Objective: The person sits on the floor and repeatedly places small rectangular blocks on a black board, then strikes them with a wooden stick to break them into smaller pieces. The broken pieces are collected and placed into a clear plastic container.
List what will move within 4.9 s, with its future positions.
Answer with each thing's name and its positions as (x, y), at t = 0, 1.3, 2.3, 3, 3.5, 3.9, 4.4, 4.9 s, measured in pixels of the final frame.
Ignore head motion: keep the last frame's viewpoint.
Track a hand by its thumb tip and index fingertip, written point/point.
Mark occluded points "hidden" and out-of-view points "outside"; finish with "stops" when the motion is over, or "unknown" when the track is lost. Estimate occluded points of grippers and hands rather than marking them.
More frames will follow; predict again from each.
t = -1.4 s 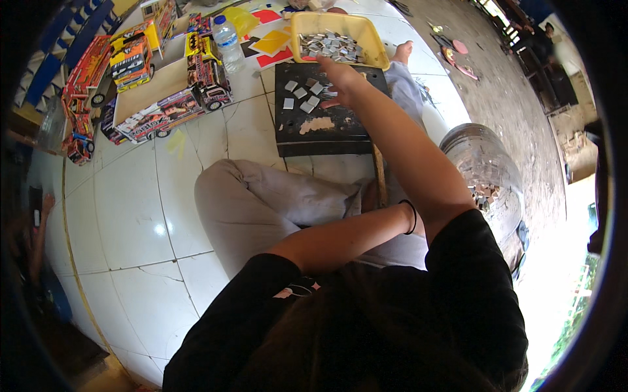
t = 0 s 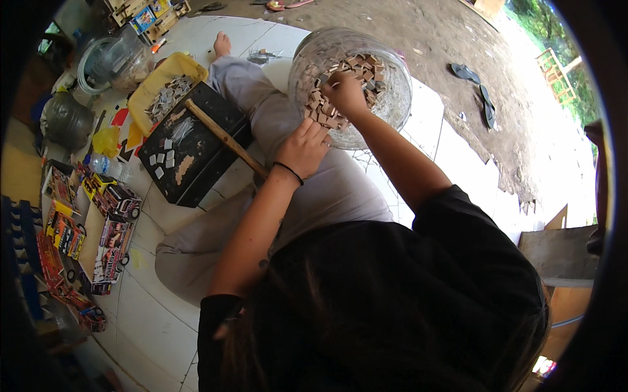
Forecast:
handful of small square blocks: hidden hidden (350, 98) (336, 104) (341, 112) (343, 110) stops
right hand: (332, 88)/(331, 83) (374, 88)/(375, 92) (347, 85)/(340, 84) (328, 110)/(320, 90) (328, 90)/(318, 96) (335, 89)/(321, 95) (336, 93)/(328, 95) (336, 92)/(328, 93)

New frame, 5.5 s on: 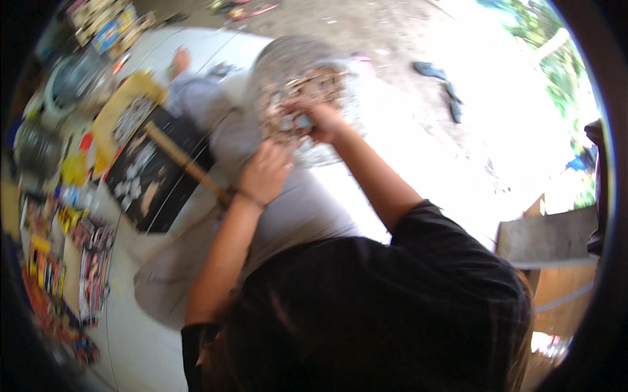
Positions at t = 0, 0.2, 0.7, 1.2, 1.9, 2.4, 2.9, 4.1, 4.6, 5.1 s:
clear plastic container: (304, 98) (308, 98) (311, 99) (304, 99) (294, 71) (297, 98) (311, 99) stops
handful of small square blocks: (298, 122) (297, 123) (298, 119) (212, 175) (136, 176) (127, 187) stops
left hand: (289, 165)/(285, 159) (272, 163)/(271, 156) (287, 167)/(283, 160) (297, 156)/(297, 131) (315, 148)/(318, 135) (297, 161)/(297, 154) (286, 163)/(286, 158) (288, 161)/(289, 154) stops
right hand: (289, 106)/(282, 106) (285, 111)/(276, 102) (294, 96)/(286, 107) (177, 156)/(188, 175) (110, 175)/(124, 169) (259, 110)/(236, 113) (293, 126)/(290, 120) (290, 78)/(295, 79) (314, 63)/(309, 63) (301, 81)/(311, 79)

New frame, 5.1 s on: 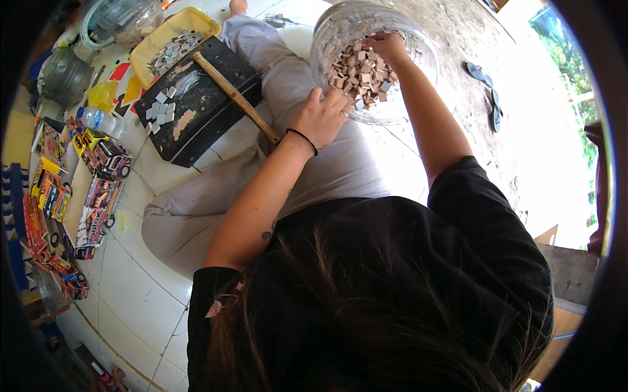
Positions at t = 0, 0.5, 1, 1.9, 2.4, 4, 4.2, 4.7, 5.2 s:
handful of small square blocks: (383, 54) (382, 60) (382, 67) (400, 62) hidden (401, 57) (392, 64) hidden hidden
right hand: (361, 46)/(369, 47) (380, 101)/(377, 92) (369, 63)/(370, 68) (388, 42)/(371, 36) (361, 109)/(370, 96) (402, 39)/(386, 33) (398, 37)/(381, 33) (386, 71)/(385, 61) (377, 84)/(388, 78)

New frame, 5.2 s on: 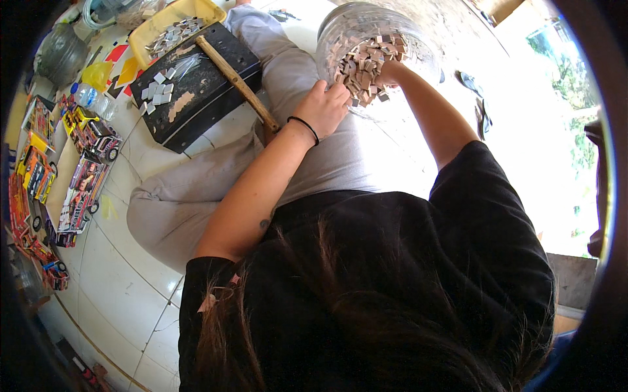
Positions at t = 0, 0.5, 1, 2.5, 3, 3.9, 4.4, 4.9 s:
clear plastic container: (379, 61) (377, 59) (378, 59) (374, 63) (362, 23) (363, 30) (352, 37) (334, 30)
handful of small square blocks: hidden hidden (390, 77) (292, 22) (157, 88) (160, 88) stops
left hand: (342, 111)/(339, 104) (344, 109)/(341, 106) (344, 109)/(340, 107) (355, 108)/(348, 104) (357, 101)/(371, 96) (370, 98)/(376, 88) (332, 143)/(341, 135) (298, 174)/(309, 164)
right hand: (374, 84)/(385, 80) (387, 101)/(388, 88) (376, 78)/(390, 80) (295, 40)/(291, 35) (167, 92)/(167, 82) (136, 134)/(125, 129) (153, 176)/(145, 176) (138, 140)/(138, 136)

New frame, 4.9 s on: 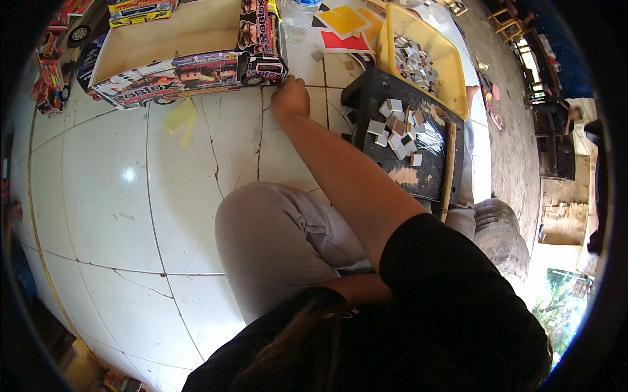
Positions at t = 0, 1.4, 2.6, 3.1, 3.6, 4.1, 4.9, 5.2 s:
clear plastic container: (500, 240) hidden (523, 254) (492, 262) (485, 263) (491, 267) (492, 259) (492, 259)
small square block: hidden hidden hidden hidden hidden hidden (374, 97) (390, 83)
left hand: (386, 287)/(393, 283) (488, 290)/(498, 282) (471, 291)/(483, 284) (448, 280)/(451, 278) (443, 275)/(447, 269) (449, 279)/(454, 273) (377, 110)/(375, 88) (386, 88)/(390, 76)
right hand: (283, 91)/(285, 85) (381, 99)/(382, 79) (417, 105)/(415, 93) (549, 270)/(549, 262) (490, 254)/(497, 238) (448, 294)/(454, 295) stops

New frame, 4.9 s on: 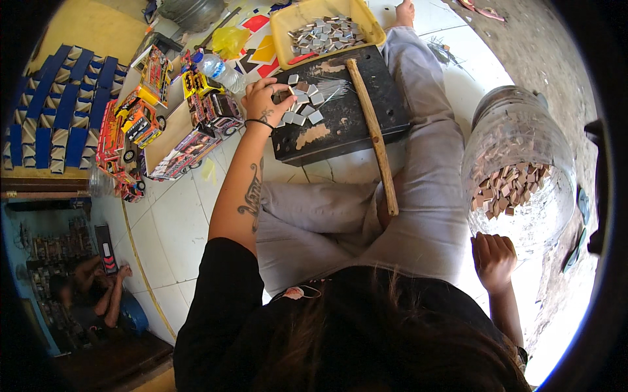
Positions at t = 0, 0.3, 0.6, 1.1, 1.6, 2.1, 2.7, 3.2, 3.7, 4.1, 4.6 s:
clear plastic container: (518, 171) (518, 171) (519, 173) (516, 174) (519, 155) (516, 160) stops
small square block: (287, 94) (266, 86) (243, 73) hidden hidden hidden hidden hidden hidden hidden hidden
left hand: (295, 100)/(285, 87) (261, 93)/(266, 82) (237, 75)/(241, 75) (389, 160)/(405, 119) (467, 203)/(465, 195) stops
right hand: (475, 239)/(480, 238) (476, 238)/(481, 238) (475, 238)/(481, 240) (475, 238)/(478, 239) (515, 165)/(513, 155) (463, 147)/(462, 116) (513, 103)/(515, 100) (506, 86)/(511, 89) (494, 97)/(498, 104) (507, 85)/(506, 95) (489, 106)/(502, 104)

